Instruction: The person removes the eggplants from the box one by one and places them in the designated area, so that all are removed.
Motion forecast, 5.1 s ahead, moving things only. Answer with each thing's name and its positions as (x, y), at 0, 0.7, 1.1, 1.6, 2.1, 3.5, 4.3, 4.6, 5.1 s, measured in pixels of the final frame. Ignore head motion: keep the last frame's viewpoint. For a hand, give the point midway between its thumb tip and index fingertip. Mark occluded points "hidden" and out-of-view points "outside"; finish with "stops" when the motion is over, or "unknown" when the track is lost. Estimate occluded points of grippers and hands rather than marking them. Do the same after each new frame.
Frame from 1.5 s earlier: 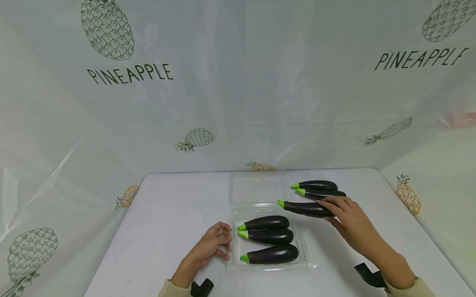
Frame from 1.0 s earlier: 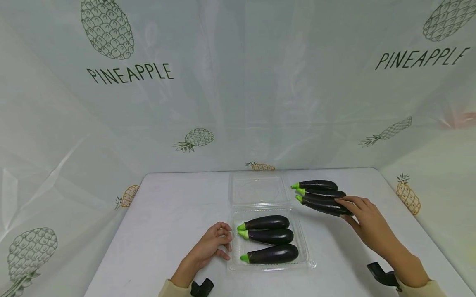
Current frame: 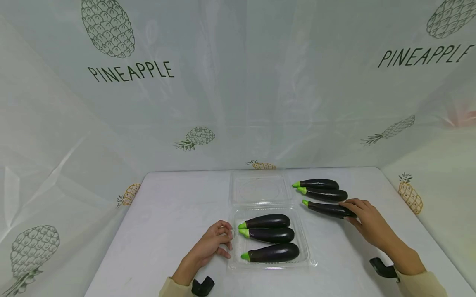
right hand: (348, 215) (348, 215) (348, 213) (348, 210) (338, 213) (281, 250) (278, 255) (279, 258) (281, 259)

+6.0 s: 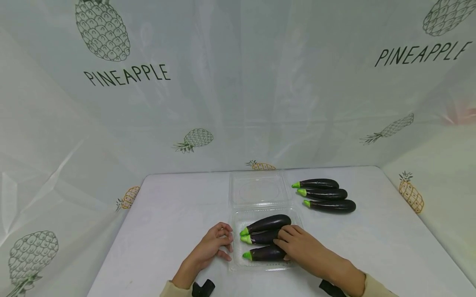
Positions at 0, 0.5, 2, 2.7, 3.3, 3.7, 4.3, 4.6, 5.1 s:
dark purple eggplant: (271, 253) (271, 250) (328, 211) (341, 213) (336, 220) stops
right hand: (281, 256) (282, 253) (343, 217) (358, 220) (352, 224) (350, 224) (349, 222) (346, 222) (320, 225)

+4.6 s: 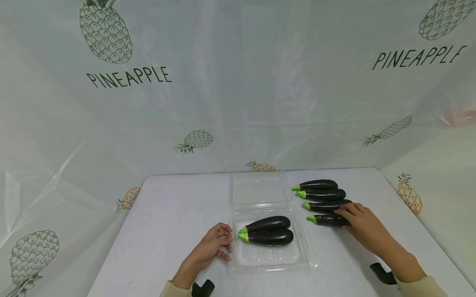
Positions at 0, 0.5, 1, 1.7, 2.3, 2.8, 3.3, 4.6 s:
dark purple eggplant: (268, 238) (268, 238) (268, 238) (267, 238) (267, 237) (266, 241) (280, 228) (336, 224)
right hand: (345, 223) (319, 225) (292, 239) (278, 247) (278, 247) (278, 246) (295, 232) (353, 232)

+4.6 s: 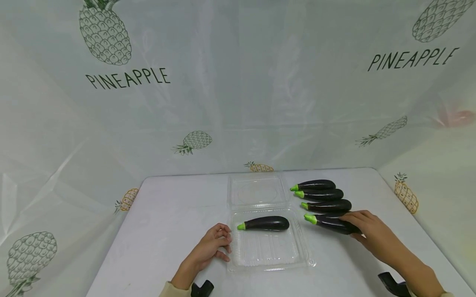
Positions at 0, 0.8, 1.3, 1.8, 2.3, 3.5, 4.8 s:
dark purple eggplant: (334, 224) (334, 235) (334, 231) (333, 228) (332, 228) (337, 227) (337, 227)
right hand: (350, 231) (350, 240) (350, 237) (349, 234) (336, 231) (283, 227) (276, 233)

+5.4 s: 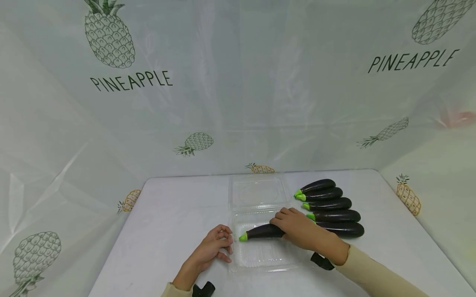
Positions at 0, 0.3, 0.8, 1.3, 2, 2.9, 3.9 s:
dark purple eggplant: (268, 231) (273, 225) (300, 220) (324, 224) (345, 235) (342, 248) (342, 246)
right hand: (279, 235) (288, 228) (315, 224) (342, 230) (363, 242) (360, 256) (359, 254)

